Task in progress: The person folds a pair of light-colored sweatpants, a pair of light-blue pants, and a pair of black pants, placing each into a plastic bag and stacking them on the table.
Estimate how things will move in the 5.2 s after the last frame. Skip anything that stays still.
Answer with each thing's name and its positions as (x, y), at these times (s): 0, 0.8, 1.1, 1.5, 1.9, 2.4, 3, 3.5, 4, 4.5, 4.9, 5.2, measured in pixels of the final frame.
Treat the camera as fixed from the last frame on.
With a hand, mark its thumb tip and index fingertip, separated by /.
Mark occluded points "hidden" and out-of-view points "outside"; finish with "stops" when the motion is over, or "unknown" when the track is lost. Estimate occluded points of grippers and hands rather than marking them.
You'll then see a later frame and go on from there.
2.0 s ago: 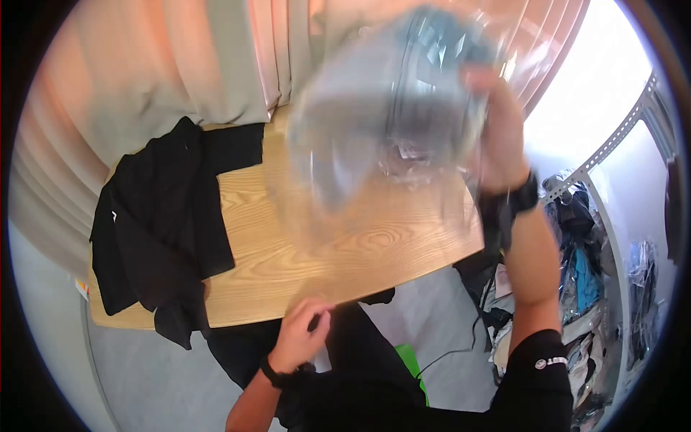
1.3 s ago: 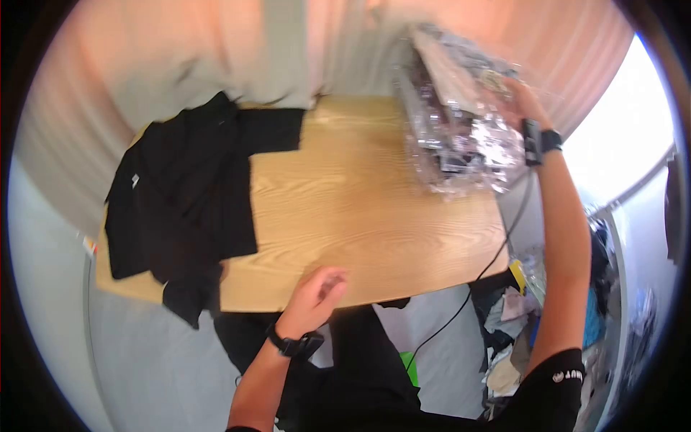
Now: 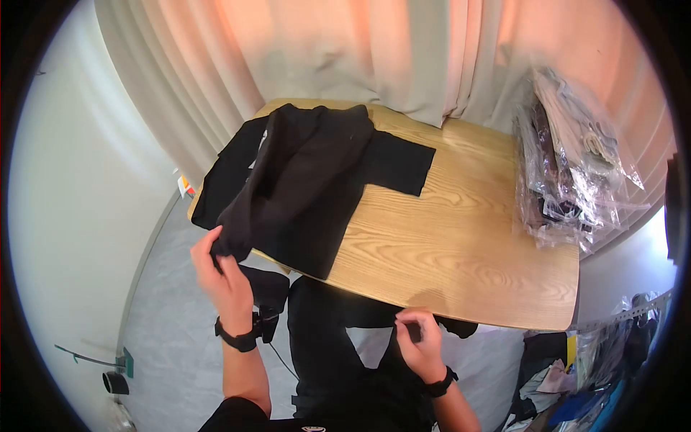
black pants with white patch: (294, 173) (438, 243) (509, 315) (521, 326) (469, 212) (437, 257) (434, 269) (435, 263) (454, 270) (458, 293) (448, 301) (441, 300)
black T-shirt with ABC print: (329, 211) (284, 227) (309, 212) (331, 173) (309, 173) stops
left hand: (224, 251)/(223, 229) (323, 266)/(312, 240) (345, 227)/(333, 188) (366, 160)/(354, 139) (453, 294)/(459, 283) (426, 308)/(431, 275) (288, 214)/(288, 203) (230, 205)/(241, 202) (187, 207)/(219, 187) (179, 216)/(174, 204) (197, 197)/(203, 188) (207, 196)/(208, 177)
right hand: (401, 324)/(407, 314) (499, 238)/(495, 217) (490, 210)/(485, 189) (419, 201)/(422, 174) (441, 189)/(437, 160) (478, 307)/(509, 269) (523, 311)/(522, 289) (547, 300)/(558, 283) (549, 288)/(542, 271) (589, 307)/(590, 293) (567, 321)/(574, 304) (546, 332)/(554, 307)

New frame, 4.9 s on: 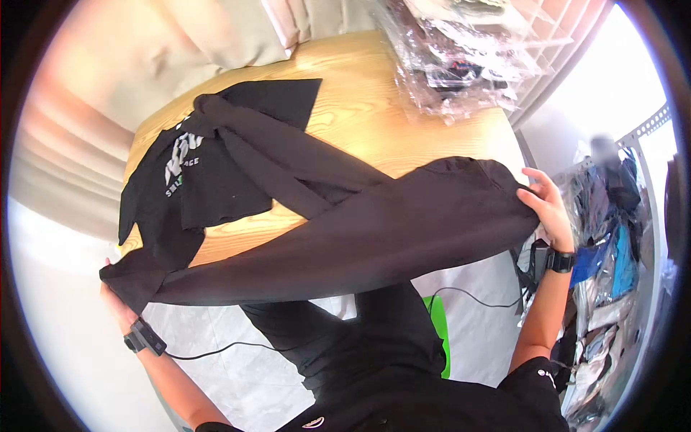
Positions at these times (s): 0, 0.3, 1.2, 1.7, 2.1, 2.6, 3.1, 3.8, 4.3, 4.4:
black pants with white patch: (362, 232) (356, 234) (394, 148) (390, 157) (400, 168) (366, 196) (340, 190) (356, 163) (393, 156) (394, 157)
left hand: (115, 266)/(116, 254) (119, 260)/(112, 243) (153, 126)/(154, 114) (163, 156)/(175, 138) (126, 155)/(139, 148) (111, 200)/(128, 202) (105, 199)/(101, 193) (105, 134)/(122, 131) (241, 140)/(242, 141) (240, 131)/(238, 133)
right hand: (523, 193)/(524, 172) (504, 212)/(500, 183) (559, 161)/(550, 158) (543, 162)/(537, 157) (578, 179)/(572, 161) (614, 199)/(600, 179) (605, 200)/(597, 189) (563, 146)/(557, 147) (510, 230)/(500, 217) (496, 234)/(484, 221)

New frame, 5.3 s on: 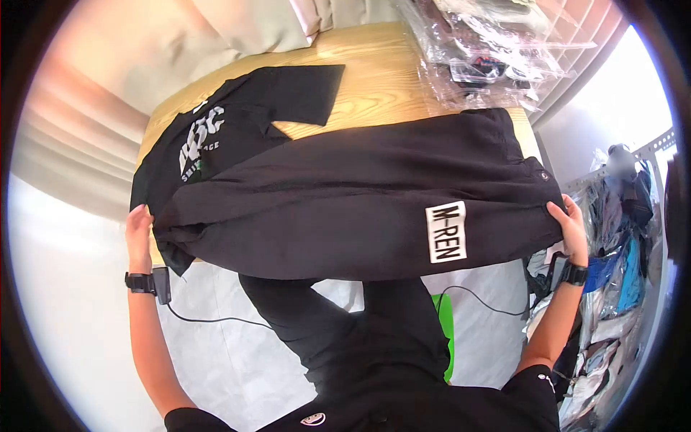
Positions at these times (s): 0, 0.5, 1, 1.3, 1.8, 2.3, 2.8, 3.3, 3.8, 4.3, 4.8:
black pants with white patch: (362, 200) (349, 193) (329, 195) (329, 196) (321, 195) (302, 200) (353, 186) (398, 177) (416, 180) (321, 203) (377, 198)
left hand: (151, 215)/(146, 204) (194, 218)/(182, 192) (137, 205)/(138, 190) (158, 210)/(157, 183) (133, 196)/(130, 193) (118, 194)/(118, 201) (315, 265)/(324, 243) (413, 232)/(414, 195) (406, 236)/(408, 215) (457, 269)/(455, 241) (402, 294)/(403, 258)
right hand: (551, 203)/(550, 197) (488, 161)/(501, 140) (492, 154)/(501, 134) (492, 155)/(501, 135) (494, 155)/(502, 136) (494, 154)/(502, 134) (513, 159)/(512, 152) (511, 249)/(521, 244) (529, 253)/(520, 233) (564, 221)/(547, 199) (576, 201)/(559, 187)

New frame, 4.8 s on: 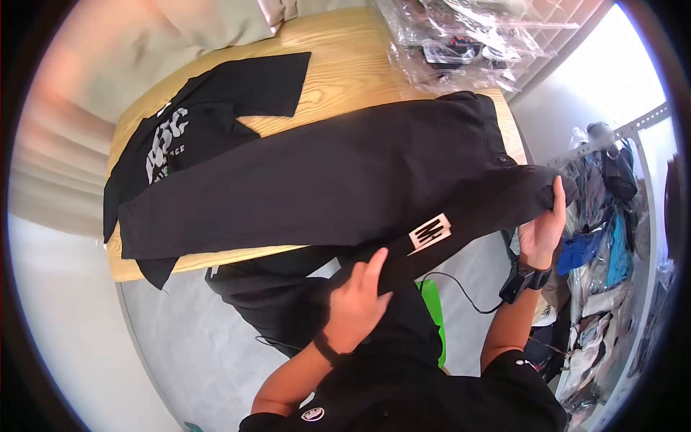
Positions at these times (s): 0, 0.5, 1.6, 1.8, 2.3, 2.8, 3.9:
black pants with white patch: (351, 194) (360, 193) (277, 219) (261, 220) (278, 229) (302, 189) (296, 196)
left hand: (387, 288)/(384, 252) (334, 311)/(337, 293) (149, 353)/(140, 348) (145, 362)/(139, 361) (105, 323)/(104, 322) (134, 229)/(127, 229) (128, 226)/(118, 220)
right hand: (562, 182)/(543, 169) (572, 183)/(557, 172) (575, 173)/(560, 166) (575, 173)/(559, 167) (569, 144)/(557, 136) (493, 120)/(509, 95) (497, 112)/(513, 93)

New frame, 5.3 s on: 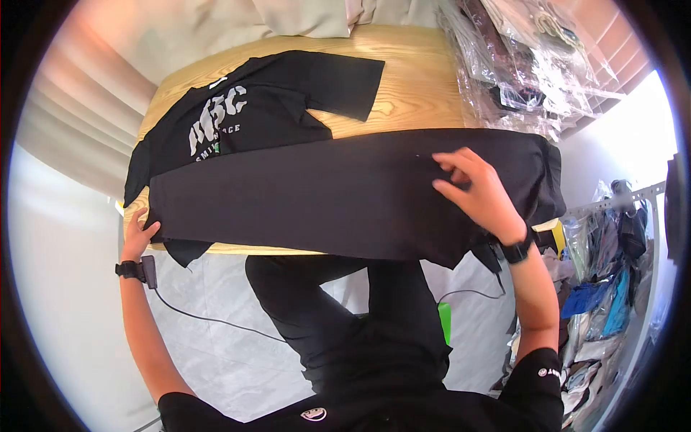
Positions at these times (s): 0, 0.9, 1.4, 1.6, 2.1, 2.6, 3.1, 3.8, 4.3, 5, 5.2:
black pants with white patch: (362, 194) (350, 194) (357, 194) (360, 196) (360, 191) (360, 191) (384, 195) (404, 195) stops
left hand: (162, 224)/(152, 209) (198, 233)/(171, 220) (147, 234)/(153, 235) (149, 223)/(153, 226) (165, 216)/(164, 220) (156, 210)/(154, 206) (219, 183)/(211, 166) (296, 225)/(303, 201) (311, 231)/(318, 206) (367, 235)/(350, 195) (368, 235)/(345, 197)
right hand: (444, 186)/(442, 160) (450, 136)/(447, 139) (564, 246)/(567, 238) (565, 246)/(557, 234) (559, 231)/(545, 216) (562, 228)/(554, 217) (560, 221)/(554, 216) (551, 209)/(549, 202) (549, 198)/(539, 182) (554, 195)/(545, 177) (545, 179)/(532, 158)

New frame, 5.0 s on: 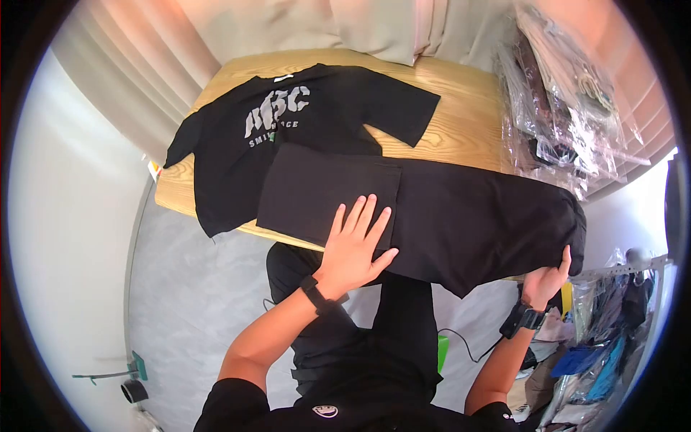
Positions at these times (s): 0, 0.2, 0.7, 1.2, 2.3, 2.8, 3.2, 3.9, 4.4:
black pants with white patch: (426, 218) (431, 218) (352, 205) (400, 181) (444, 186) stops
black T-shirt with ABC print: (285, 123) (285, 123) (285, 123) (285, 123) (285, 123) (297, 139) (286, 121) (263, 118) (263, 118)
empty clear plastic bag: hidden hidden hidden hidden hidden hidden (616, 318) (367, 191) (361, 129)
left hand: (394, 248)/(388, 207) (395, 248)/(383, 208) (342, 302)/(349, 288) (270, 257)/(266, 246) (348, 217)/(336, 196) (320, 210)/(312, 177) (293, 153)/(274, 129) (307, 269)/(295, 236) (301, 191)/(321, 188)
right hand: (569, 248)/(563, 230) (562, 228)/(554, 207) (314, 244)/(310, 202) (505, 237)/(516, 200) unknown

